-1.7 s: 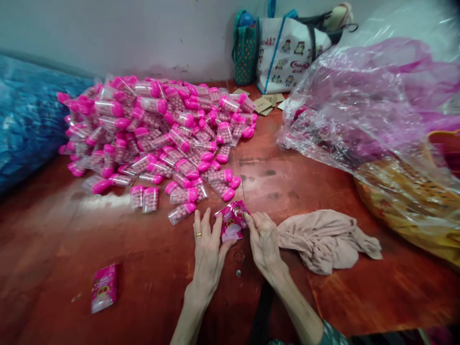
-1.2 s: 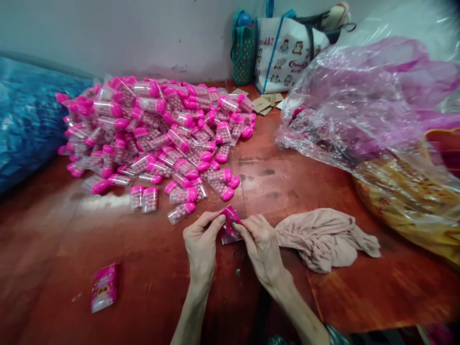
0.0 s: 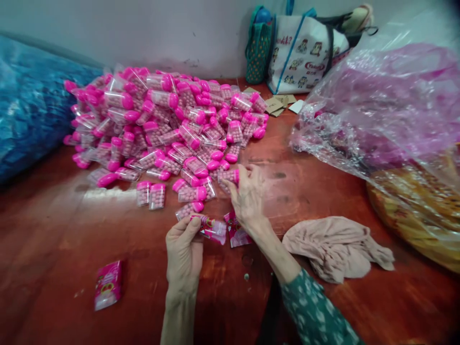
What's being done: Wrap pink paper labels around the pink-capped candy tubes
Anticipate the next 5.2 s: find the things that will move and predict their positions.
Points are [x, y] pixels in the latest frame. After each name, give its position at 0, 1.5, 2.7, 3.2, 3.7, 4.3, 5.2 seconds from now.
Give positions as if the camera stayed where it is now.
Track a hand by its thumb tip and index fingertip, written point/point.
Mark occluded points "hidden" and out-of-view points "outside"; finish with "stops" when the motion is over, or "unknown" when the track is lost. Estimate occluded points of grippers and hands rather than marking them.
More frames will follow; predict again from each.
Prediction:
pink printed label sleeve: [209, 228] [212, 223] [207, 220] [207, 219] [204, 214] [210, 208] [223, 206]
pink-capped candy tube: [229, 176] [245, 221] [238, 225] [235, 226] [230, 229] [233, 225] [230, 228]
left hand: [200, 219]/[196, 217] [207, 220]/[206, 217] [203, 215]/[203, 212] [199, 214]/[198, 211] [212, 214]/[208, 207] [212, 214]/[212, 215] [219, 216]/[216, 211]
right hand: [227, 180]/[235, 168] [244, 219]/[251, 222] [234, 225]/[238, 223] [231, 225]/[236, 225] [223, 231]/[229, 228] [230, 227]/[232, 229] [221, 234]/[221, 239]

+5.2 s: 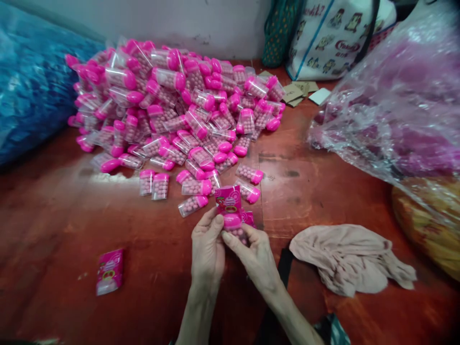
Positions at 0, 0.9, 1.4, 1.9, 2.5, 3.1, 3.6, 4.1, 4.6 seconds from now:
pink printed label sleeve: [229, 203] [227, 218] [226, 219] [228, 218] [214, 223] [220, 220] [212, 219] [208, 222] [203, 221]
pink-capped candy tube: [235, 228] [245, 248] [244, 243] [247, 244] [237, 244] [239, 244] [232, 240] [226, 241] [222, 240]
left hand: [224, 214]/[221, 208] [228, 240]/[229, 245] [227, 242]/[233, 239] [224, 241]/[233, 247] [213, 241]/[223, 257] [228, 243]/[228, 238] [219, 234]/[222, 223] [218, 233]/[223, 228] [221, 231]/[224, 230]
right hand: [225, 234]/[224, 238] [237, 256]/[237, 256] [240, 252]/[243, 217] [243, 250]/[238, 227] [236, 251]/[236, 225] [233, 251]/[236, 226] [227, 249]/[228, 222] [223, 253]/[231, 216] [224, 253]/[217, 244]

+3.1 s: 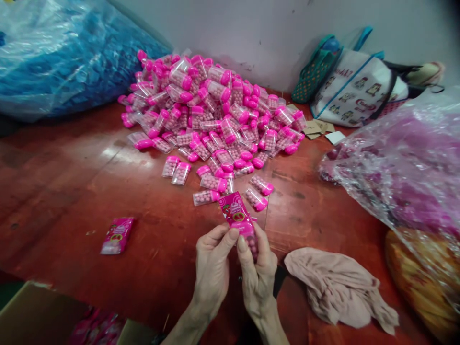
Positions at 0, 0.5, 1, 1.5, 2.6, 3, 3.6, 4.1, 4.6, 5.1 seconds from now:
pink printed label sleeve: [236, 213] [228, 211] [224, 212] [222, 209] [226, 208] [237, 209] [261, 221] [269, 231] [269, 241] [269, 233]
pink-capped candy tube: [247, 239] [240, 235] [235, 234] [233, 231] [233, 227] [239, 229] [243, 243] [247, 246] [257, 256] [255, 249]
left hand: [241, 233]/[242, 229] [234, 223]/[237, 216] [234, 222]/[237, 221] [236, 222]/[239, 222] [233, 217]/[242, 215] [241, 225]/[253, 222] [252, 254]/[253, 246] [250, 253]/[252, 253] [259, 262]/[256, 266] [253, 252]/[251, 234]
right hand: [241, 243]/[247, 223] [235, 241]/[239, 218] [232, 243]/[243, 214] [234, 242]/[228, 233] [237, 236]/[229, 233] [242, 239]/[235, 233] [259, 234]/[252, 234] [255, 247]/[252, 241] [248, 248]/[244, 243] [265, 246]/[255, 249]

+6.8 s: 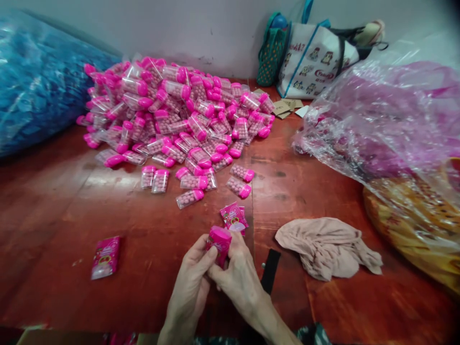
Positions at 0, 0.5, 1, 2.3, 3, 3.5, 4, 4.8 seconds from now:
pink printed label sleeve: [218, 246] [192, 240] [194, 240] [213, 244] [212, 246] [204, 251] [183, 247] [146, 239]
pink-capped candy tube: [217, 248] [192, 242] [194, 242] [212, 246] [212, 247] [204, 251] [183, 247] [146, 239]
left hand: [220, 246]/[221, 236] [192, 250]/[194, 240] [194, 251]/[194, 238] [209, 259]/[206, 245] [201, 258]/[203, 244] [190, 256]/[194, 245] unknown
right hand: [213, 259]/[210, 235] [191, 270]/[192, 256] [191, 262]/[186, 259] [211, 241]/[207, 240] [214, 238]/[209, 244] [223, 238]/[213, 237] [322, 261]/[326, 249] [340, 257]/[336, 252]

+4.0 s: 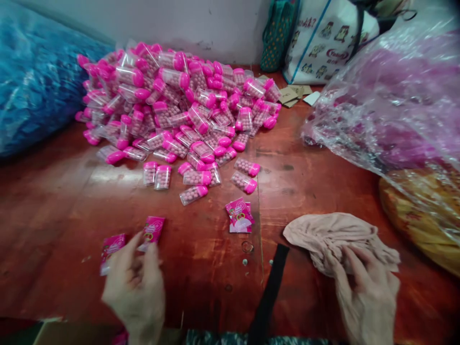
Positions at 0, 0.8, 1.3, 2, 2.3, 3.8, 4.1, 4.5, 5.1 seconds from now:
pink printed label sleeve: [189, 243] [151, 234] stops
pink-capped candy tube: [189, 243] [151, 234] stops
pink printed label sleeve: [239, 216] [239, 216] [239, 216] [242, 215] [245, 220] [229, 233] [230, 236] [231, 234] [208, 224]
right hand: [336, 259]/[339, 246] [355, 255]/[349, 248] [301, 240]/[298, 233] [258, 215]/[254, 226] [255, 223]/[254, 238] [242, 233]/[242, 252] [239, 238]/[238, 252] [236, 242]/[236, 230] [245, 199]/[238, 201]

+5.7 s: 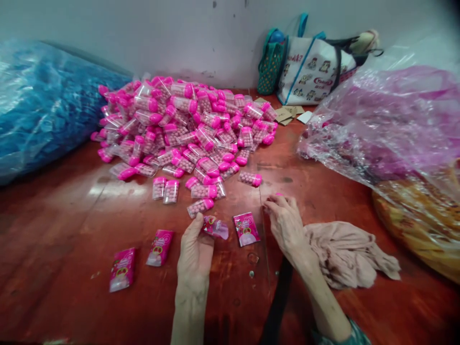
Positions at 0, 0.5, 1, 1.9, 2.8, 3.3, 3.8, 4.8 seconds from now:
pink printed label sleeve: [215, 227] [220, 229] [222, 227] [228, 225] [223, 219] [226, 217] [224, 213] [240, 208]
pink-capped candy tube: [275, 203] [279, 213] [281, 216] [252, 237] [252, 235] [253, 235] [247, 232] [249, 231]
left hand: [204, 215]/[202, 214] [209, 218]/[209, 217] [211, 217]/[212, 216] [221, 217]/[222, 220] [238, 222]/[244, 216] [238, 221]/[244, 217] [235, 219]/[245, 219] [247, 222]/[254, 220]
right hand: [272, 211]/[262, 204] [275, 212]/[271, 211] [276, 213]/[285, 203] [253, 235]/[246, 223] [245, 239]/[243, 230] [247, 236]/[244, 230] [244, 238]/[243, 228] [254, 232]/[244, 237]

